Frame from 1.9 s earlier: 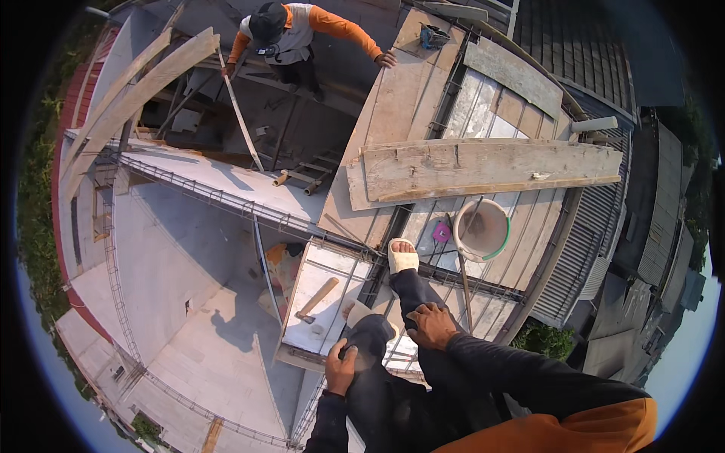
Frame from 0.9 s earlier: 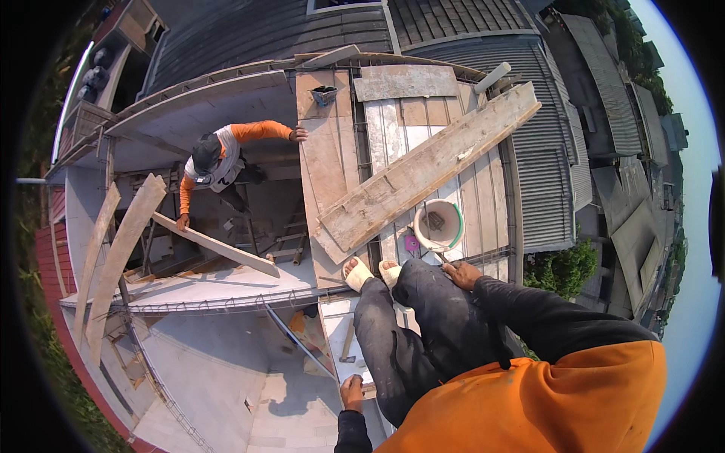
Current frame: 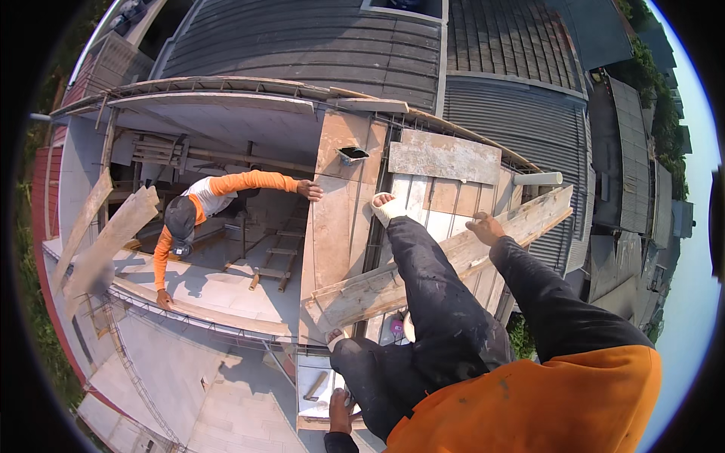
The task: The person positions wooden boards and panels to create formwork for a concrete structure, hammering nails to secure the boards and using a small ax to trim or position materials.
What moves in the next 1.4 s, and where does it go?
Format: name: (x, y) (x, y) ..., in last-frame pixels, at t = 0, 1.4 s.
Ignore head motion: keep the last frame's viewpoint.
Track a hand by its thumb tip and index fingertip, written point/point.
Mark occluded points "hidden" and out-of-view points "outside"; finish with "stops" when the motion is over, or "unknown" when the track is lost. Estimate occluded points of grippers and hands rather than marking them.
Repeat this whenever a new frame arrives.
short weathered gray wooden board: (445, 157) (384, 162)
left hand: (342, 393)/(338, 391) (336, 385)/(325, 398)
right hand: (464, 227)/(471, 217) (389, 175)/(376, 164)

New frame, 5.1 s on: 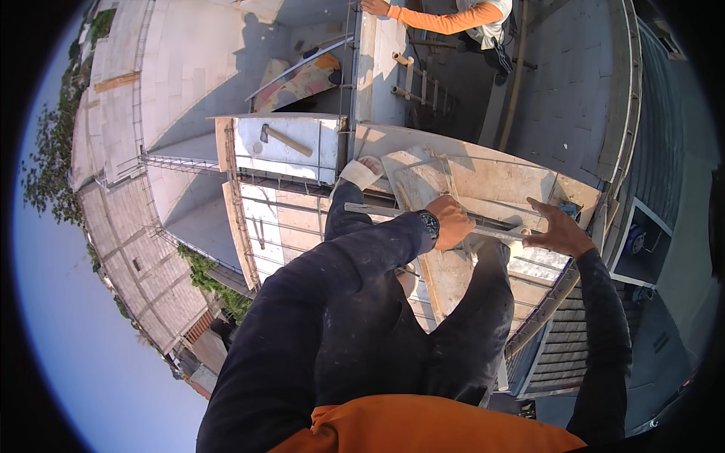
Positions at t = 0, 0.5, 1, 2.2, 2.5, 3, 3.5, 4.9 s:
short weathered gray wooden board: (453, 223) (457, 186) (483, 155) (439, 131) (446, 123) (438, 128) (423, 130) (466, 143)
left hand: (456, 230)/(459, 224) (430, 206)/(441, 183) (358, 234)/(362, 208) (303, 248)/(316, 236) (310, 157)/(317, 148) (356, 114)/(365, 107) (398, 129)/(404, 121) (388, 125)/(392, 122)
right hand: (529, 241)/(535, 199) (478, 200)/(474, 184) (498, 170)/(502, 156) (459, 139)/(462, 130) (465, 131)/(463, 120) (456, 135)/(451, 125) (450, 139)/(448, 132) (443, 138)/(442, 134)

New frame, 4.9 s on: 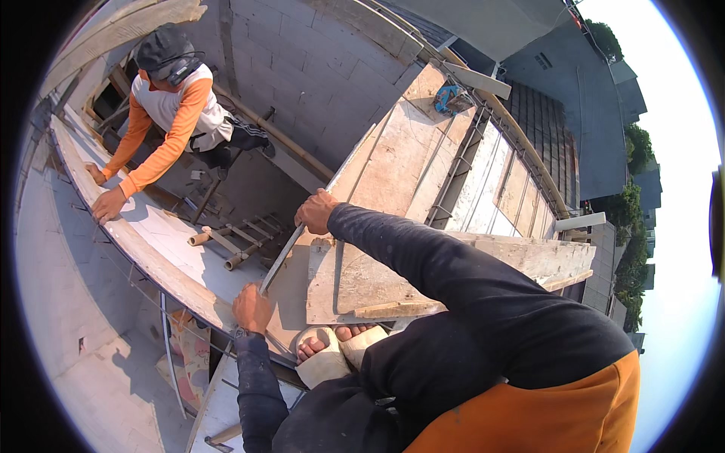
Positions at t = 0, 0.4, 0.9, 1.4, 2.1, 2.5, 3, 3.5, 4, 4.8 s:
short weathered gray wooden board: (326, 195) (325, 192) (293, 231) (292, 239) (288, 242) (286, 245) (285, 246) (285, 247) (292, 243) (286, 249)
left hand: (261, 294)/(259, 287) (261, 295)/(258, 287) (264, 288)/(264, 281) (265, 289)/(266, 285) (261, 290)/(263, 287) (259, 292)/(261, 289) (259, 292)/(262, 289) (259, 293)/(256, 290) (217, 312)/(212, 317) (220, 311)/(196, 314)

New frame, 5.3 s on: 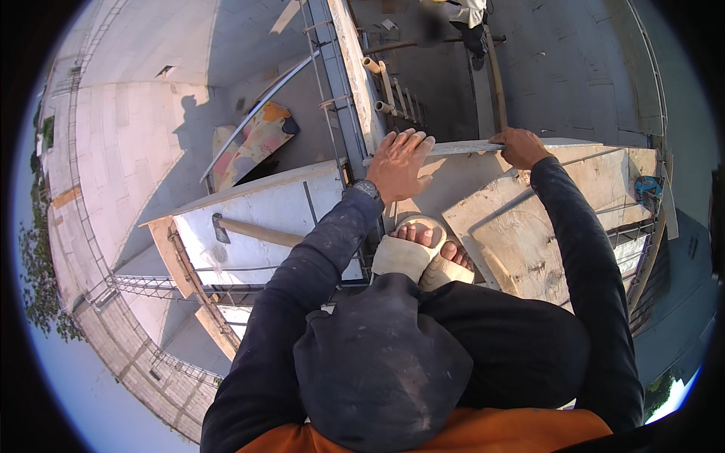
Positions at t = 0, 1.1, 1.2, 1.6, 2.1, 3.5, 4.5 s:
short weathered gray wooden board: (478, 146) (482, 149) (483, 149) (490, 143) (508, 145) (506, 147) (480, 123)
left hand: (426, 168)/(428, 137) (435, 156)/(436, 155) (436, 156)/(436, 155) (421, 153)/(424, 147) (409, 158)/(411, 147) (410, 154)/(415, 145) (387, 145)/(389, 139)
right hand: (511, 151)/(494, 143) (511, 148)/(496, 142) (512, 150)/(496, 143) (509, 146)/(490, 141) (487, 151)/(488, 147) (516, 148)/(516, 136) (550, 233)/(564, 210)

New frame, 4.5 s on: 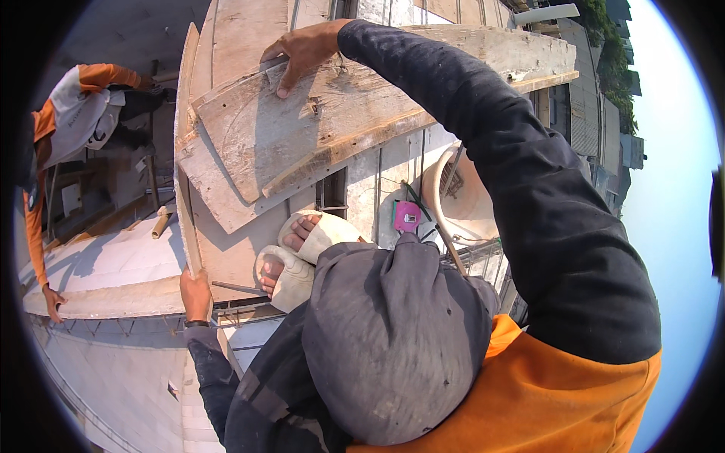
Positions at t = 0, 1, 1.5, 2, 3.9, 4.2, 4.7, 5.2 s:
short weathered gray wooden board: (183, 159) (193, 207) stops
small clear plastic bag of nails: (303, 408) (303, 408) (303, 408) (303, 408) (268, 389) (262, 376) (258, 376) (259, 365)
left hand: (201, 268)/(198, 260) (207, 237)/(204, 229) (337, 384)/(332, 379) (414, 348)/(415, 344) (283, 379)/(282, 378) (274, 369)/(274, 368) (274, 362)/(273, 365) (263, 362)/(264, 364)
right hand: (287, 93)/(271, 60) (200, 195)/(191, 205) (191, 187)/(183, 196) (190, 181)/(180, 189) (187, 193)/(187, 204) (184, 189)/(184, 199) (186, 188)/(187, 198) (191, 194)/(191, 205)

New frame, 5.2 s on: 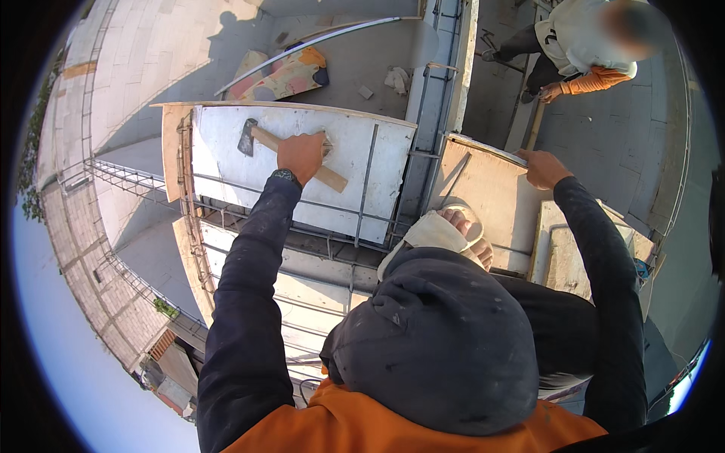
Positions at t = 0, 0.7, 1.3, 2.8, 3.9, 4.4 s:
short weathered gray wooden board: (517, 160) (527, 168) (525, 164) (516, 164) (533, 168) (534, 172)
small clear plastic bag of nails: (324, 145) (307, 149) (303, 150) (316, 148) stops
left hand: (318, 147)/(312, 146) (303, 156)/(298, 147) (296, 153)/(291, 152) (403, 123)/(403, 118) (480, 133)/(483, 133) (479, 140)/(480, 135)
right hand: (529, 169)/(514, 155) (511, 171)/(501, 157) (504, 166)/(502, 156) (520, 170)/(508, 156) (515, 172)/(509, 165) (514, 173)/(511, 167)

